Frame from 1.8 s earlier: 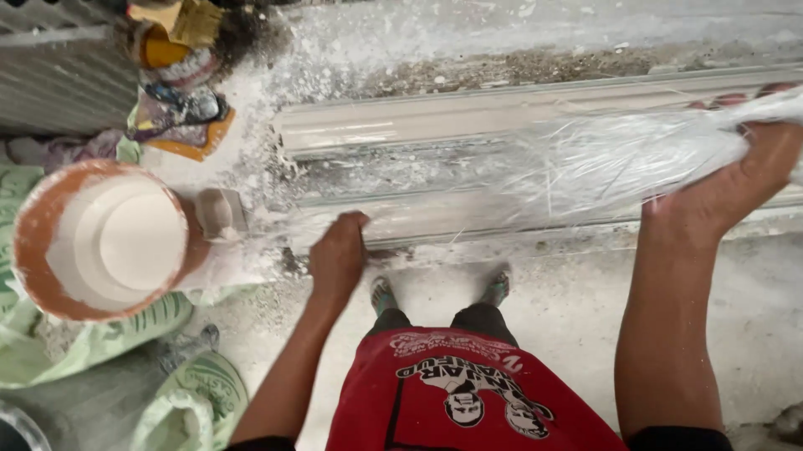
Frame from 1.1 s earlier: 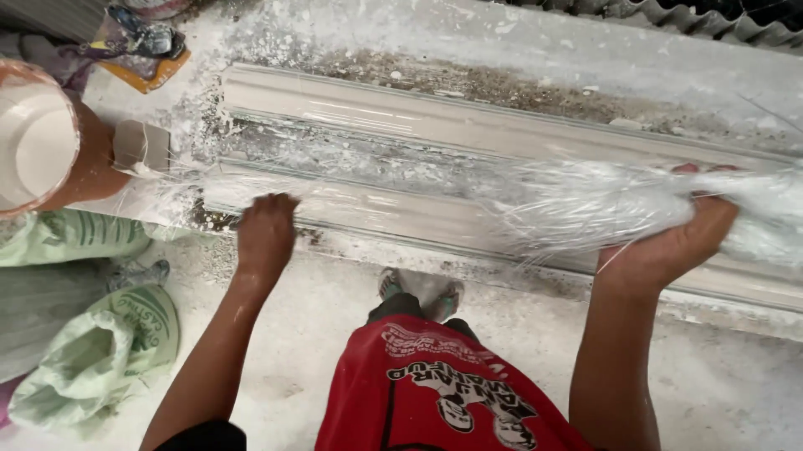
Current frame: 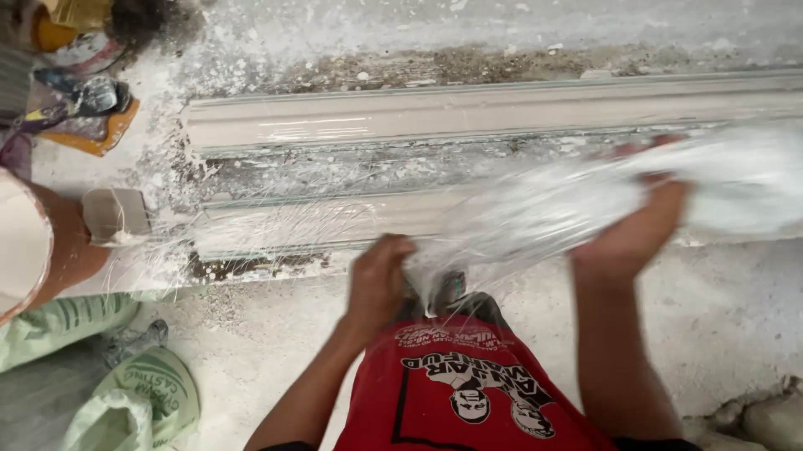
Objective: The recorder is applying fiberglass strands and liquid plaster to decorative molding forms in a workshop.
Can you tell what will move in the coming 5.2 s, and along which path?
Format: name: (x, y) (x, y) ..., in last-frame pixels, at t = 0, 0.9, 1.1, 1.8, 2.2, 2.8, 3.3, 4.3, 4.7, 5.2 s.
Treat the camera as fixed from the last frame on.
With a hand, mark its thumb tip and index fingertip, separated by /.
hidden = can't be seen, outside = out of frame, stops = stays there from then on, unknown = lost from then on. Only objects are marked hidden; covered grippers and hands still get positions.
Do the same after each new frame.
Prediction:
bundle of white fiberglass strands: (615, 194) (697, 220) (615, 227) (777, 190) outside outside outside outside outside outside
left hand: (401, 250)/(415, 251) (400, 219)/(387, 202) (471, 260)/(482, 245) (611, 252)/(605, 244) (499, 235)/(466, 215) (504, 223)/(475, 208) (527, 222)/(528, 214) (730, 236)/(742, 233) (696, 204)/(670, 194) (654, 220)/(617, 206)
right hand: (667, 185)/(650, 186) (729, 213)/(720, 216) (653, 214)/(652, 198) outside outside outside outside outside outside outside

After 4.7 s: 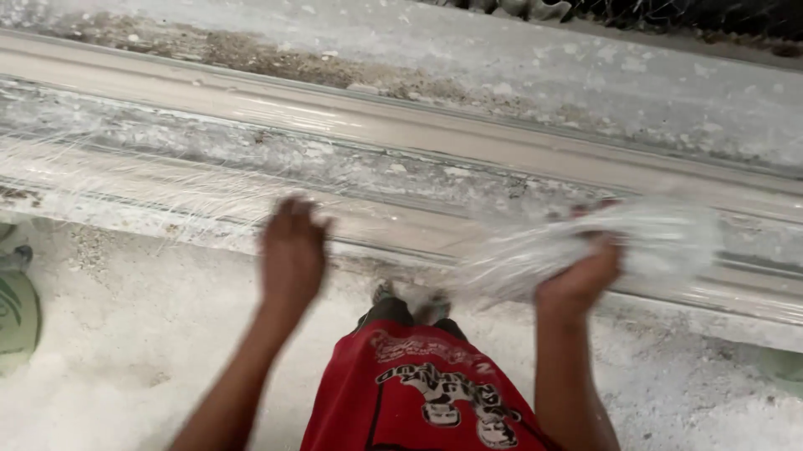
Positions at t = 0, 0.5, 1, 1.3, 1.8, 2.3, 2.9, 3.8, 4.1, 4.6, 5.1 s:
bundle of white fiberglass strands: (596, 241) (680, 255) (734, 306) (590, 278) (725, 285) outside outside outside outside outside outside
left hand: (332, 220)/(313, 204) (348, 237)/(326, 216) (389, 239)/(396, 229) (471, 296)/(488, 296) (518, 265)/(504, 238) (482, 261)/(460, 256) (533, 258)/(507, 242) (718, 308)/(703, 300) (683, 294)/(658, 286) (644, 295)/(612, 285) (674, 292)/(660, 289)
right hand: (603, 229)/(603, 211) (742, 272)/(723, 251) (799, 307)/(794, 306) (583, 264)/(580, 249) (706, 284)/(725, 283) outside outside outside outside outside outside

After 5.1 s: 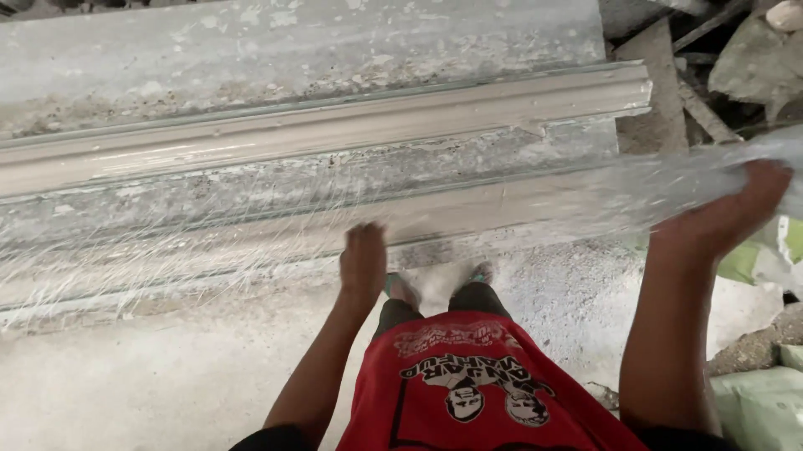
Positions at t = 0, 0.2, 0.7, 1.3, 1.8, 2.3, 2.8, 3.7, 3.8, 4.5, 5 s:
bundle of white fiberglass strands: (715, 182) (603, 211) (713, 169) outside outside outside outside outside outside outside outside
left hand: (382, 235)/(375, 235) (463, 251)/(448, 219) (451, 229)/(429, 213) (479, 226)/(444, 228) (512, 213)/(498, 219) (575, 214)/(584, 206) (666, 213)/(659, 215) (637, 193)/(611, 179) (746, 194)/(719, 168) (731, 203)/(730, 165) (634, 184)/(614, 164)
right hand: (764, 170)/(754, 182) (584, 215)/(591, 210) (714, 169)/(711, 175) outside outside outside outside outside outside outside outside

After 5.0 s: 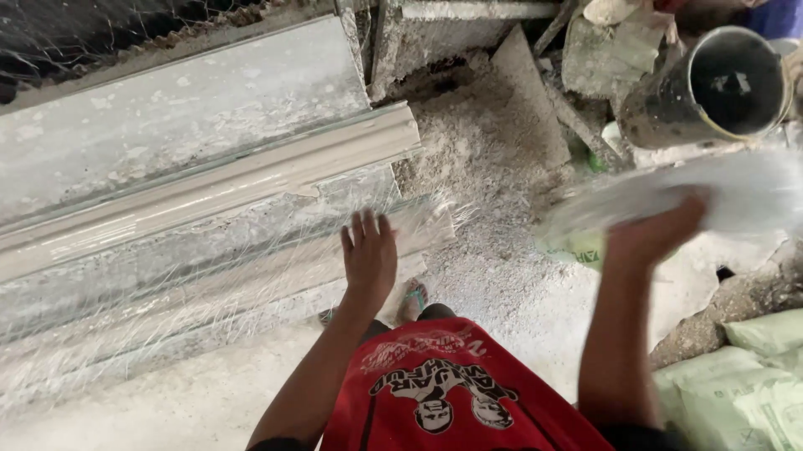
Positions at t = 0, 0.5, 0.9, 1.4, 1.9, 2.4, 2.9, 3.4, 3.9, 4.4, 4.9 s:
bundle of white fiberglass strands: (684, 198) (520, 137) (310, 225) outside outside outside outside outside outside outside outside
left hand: (396, 236)/(378, 217) (281, 292)/(282, 281) (118, 331)/(113, 324) outside outside outside outside outside outside outside outside
right hand: (701, 194)/(683, 199) (576, 121)/(557, 112) (305, 221)/(298, 199) outside outside outside outside outside outside outside outside

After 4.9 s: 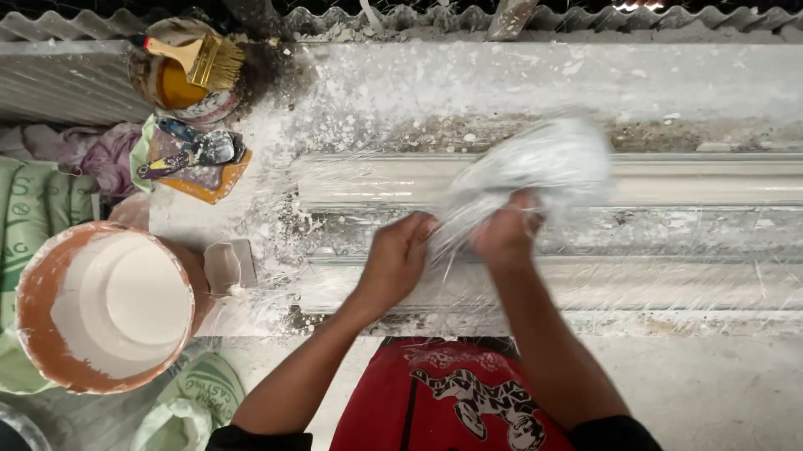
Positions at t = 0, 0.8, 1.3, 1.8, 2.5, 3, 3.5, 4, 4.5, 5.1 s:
bundle of white fiberglass strands: (527, 175) (773, 134) (771, 157) (762, 170) outside outside outside outside outside outside
left hand: (428, 235)/(438, 233) (415, 195)/(406, 200) (498, 210)/(503, 213) (692, 224)/(682, 236) (558, 183)/(545, 188) (465, 201)/(460, 194) (677, 216)/(687, 214) (792, 226)/(773, 220) (670, 192)/(653, 177) (682, 191)/(654, 181)
right hand: (529, 193)/(534, 202) outside (792, 186)/(773, 157) (716, 176)/(688, 174) outside outside outside outside outside outside

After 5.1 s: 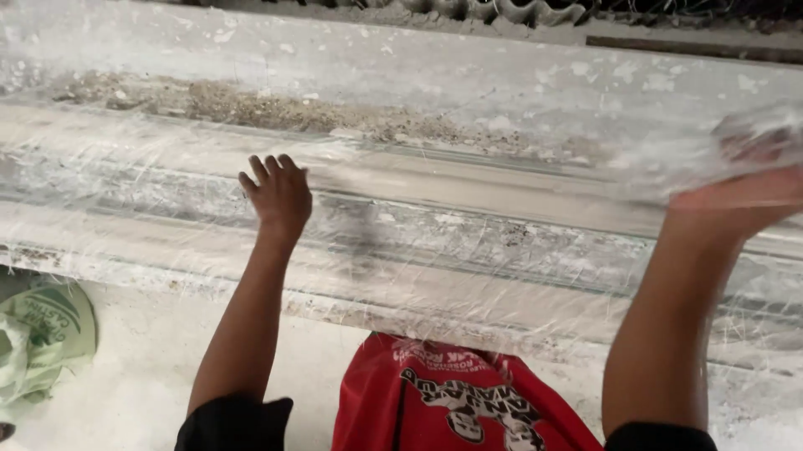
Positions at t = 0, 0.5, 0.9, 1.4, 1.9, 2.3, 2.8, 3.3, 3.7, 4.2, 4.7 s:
bundle of white fiberglass strands: (734, 150) (643, 175) (624, 176) (489, 188) (703, 162) (611, 178) (660, 201) outside outside outside outside
left hand: (304, 174)/(281, 162) (292, 158)/(287, 155) (291, 175)/(286, 173) (351, 200)/(356, 173) (357, 191)/(344, 184) (413, 206)/(412, 212) (531, 230)/(528, 209) (564, 204)/(552, 183) (550, 202)/(542, 205) (667, 230)/(654, 231) (563, 202)/(560, 197)
right hand: outside/(771, 142) (695, 164)/(688, 142) (672, 167)/(653, 161) (498, 182)/(496, 156) (789, 188)/(735, 146) (675, 184)/(640, 186) (665, 216)/(655, 203) outside outside outside outside

